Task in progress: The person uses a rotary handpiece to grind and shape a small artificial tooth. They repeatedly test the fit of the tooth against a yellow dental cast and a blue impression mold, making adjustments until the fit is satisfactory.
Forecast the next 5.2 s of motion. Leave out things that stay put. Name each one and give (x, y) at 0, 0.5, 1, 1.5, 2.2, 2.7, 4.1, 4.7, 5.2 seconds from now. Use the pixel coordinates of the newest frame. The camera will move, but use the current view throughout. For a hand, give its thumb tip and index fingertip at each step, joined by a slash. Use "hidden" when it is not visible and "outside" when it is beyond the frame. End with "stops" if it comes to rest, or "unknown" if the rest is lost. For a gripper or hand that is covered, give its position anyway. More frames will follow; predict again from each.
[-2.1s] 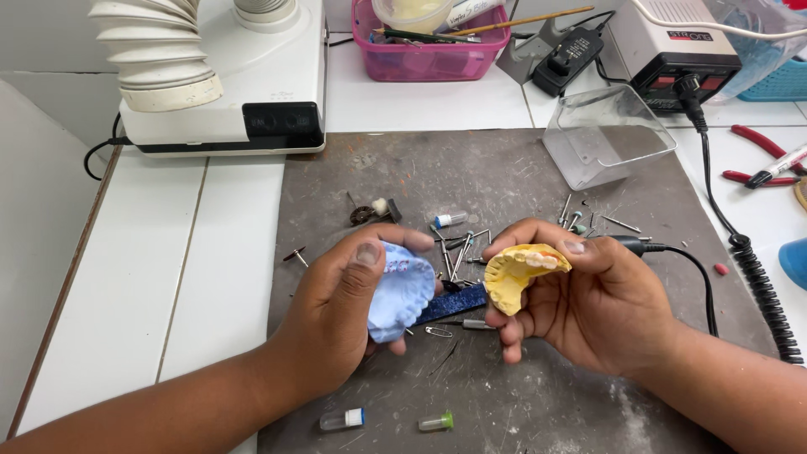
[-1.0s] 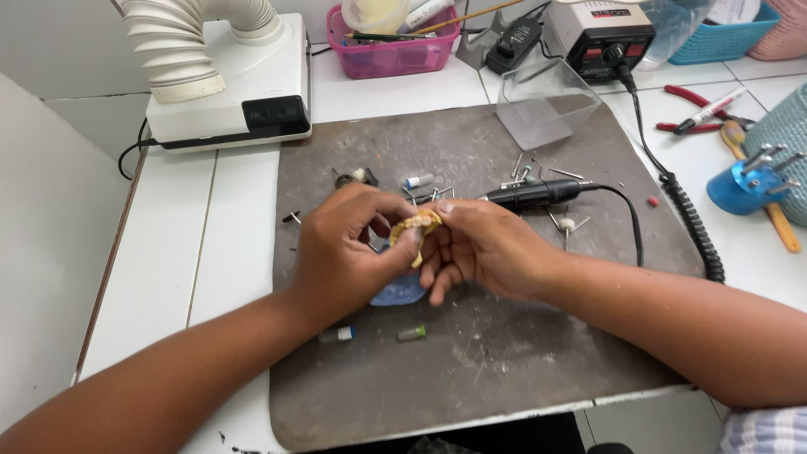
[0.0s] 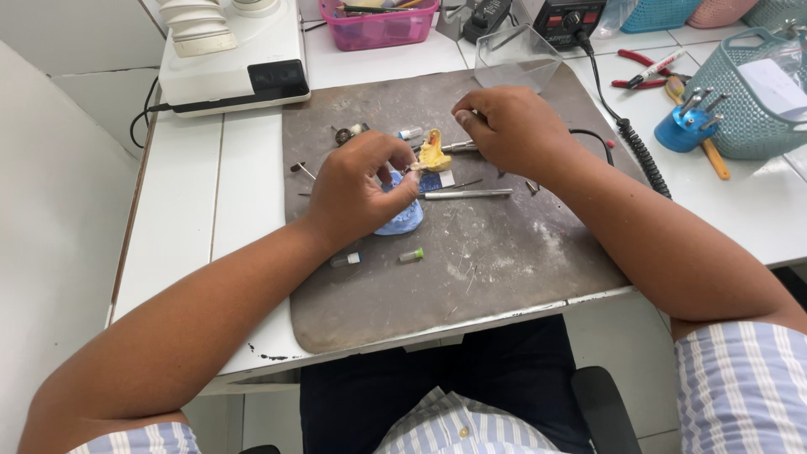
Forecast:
small artificial tooth: (415, 168) (421, 178) (422, 169) (395, 141) (414, 171) (429, 190) (432, 198) stops
corded rotary handpiece: (464, 146) (464, 146) (464, 146) (489, 140) (465, 158) (471, 177) (463, 180) stops
left hand: (412, 179)/(405, 167) (414, 189)/(409, 173) (418, 181)/(414, 173) (386, 146)/(397, 151) (402, 168)/(414, 182) (419, 186)/(432, 196) (423, 193)/(437, 203) stops
right hand: (459, 115)/(459, 109) (438, 189)/(430, 166) (429, 184)/(437, 168) (486, 154)/(481, 128) (458, 174)/(464, 149) (434, 197)/(482, 170) stops

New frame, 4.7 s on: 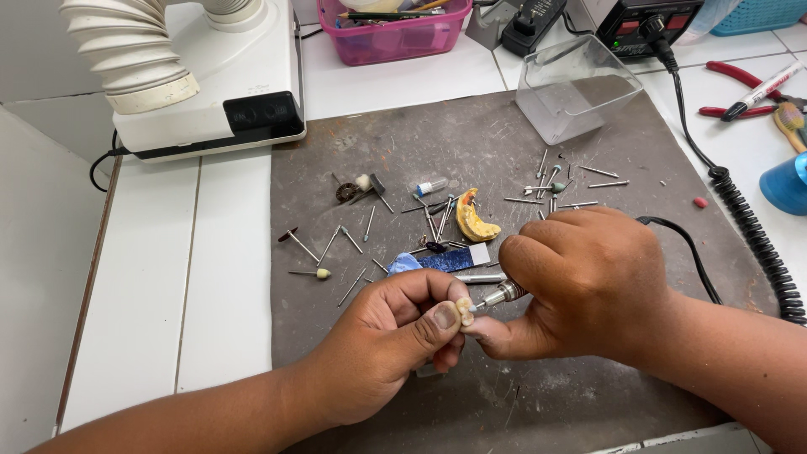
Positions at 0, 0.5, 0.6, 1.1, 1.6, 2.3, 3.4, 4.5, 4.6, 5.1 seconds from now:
small artificial tooth: (464, 311) (463, 311) (463, 310) (469, 330) (466, 327) (466, 315) (463, 309) (458, 300) stops
left hand: (452, 310)/(471, 313) (452, 310)/(468, 312) (450, 310)/(467, 312) (454, 322)/(473, 332) (454, 320)/(473, 331) (452, 311)/(468, 321) (453, 309)/(466, 319) (449, 301)/(459, 307) stops
right hand: (461, 321)/(543, 285) (461, 315)/(544, 281) (460, 313)/(543, 280) (461, 328)/(549, 285) (463, 330)/(546, 285) (463, 319)/(546, 277) (465, 313)/(541, 275) (462, 303)/(542, 275) stops

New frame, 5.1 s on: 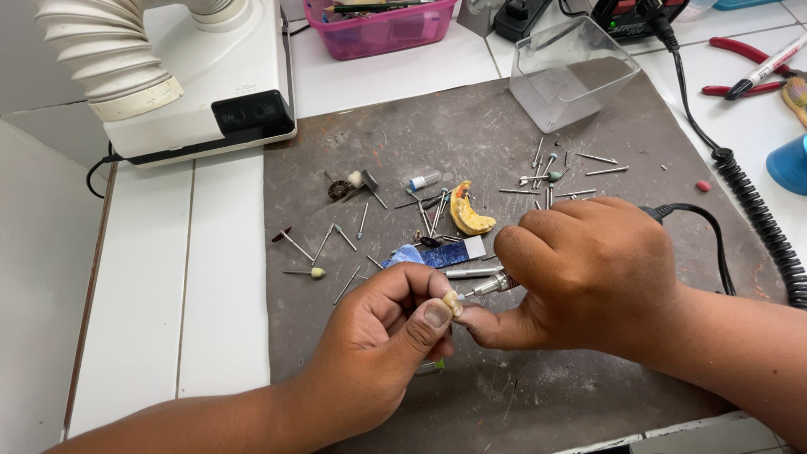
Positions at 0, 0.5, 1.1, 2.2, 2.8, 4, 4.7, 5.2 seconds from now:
corded rotary handpiece: (502, 280) (502, 285) (500, 292) (500, 289) (499, 290) (500, 297) stops
left hand: (443, 309)/(453, 307) (445, 312)/(455, 311) (443, 314)/(458, 321) (442, 311)/(455, 320) (439, 310)/(455, 317) (441, 313)/(456, 323) stops
right hand: (455, 303)/(536, 270) (455, 313)/(533, 274) (454, 322)/(537, 280) (453, 314)/(535, 279) (454, 314)/(536, 280) (453, 321)/(531, 285) stops

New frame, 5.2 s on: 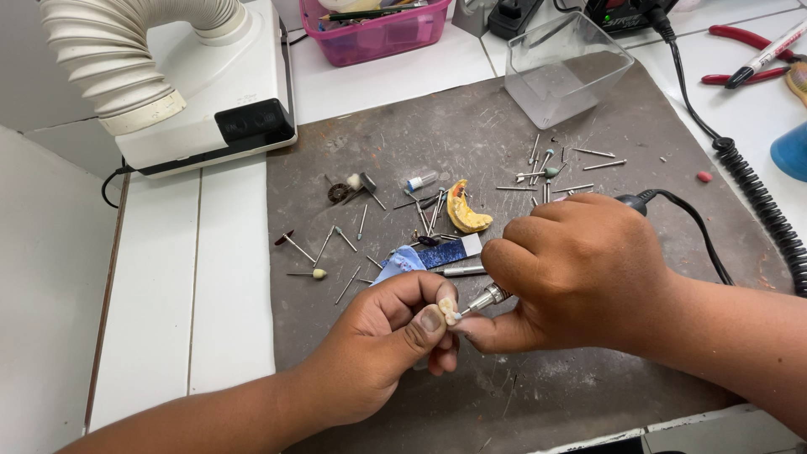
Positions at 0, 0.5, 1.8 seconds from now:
left hand: (439, 310)/(455, 319) (438, 310)/(454, 317) (444, 332)/(450, 325)

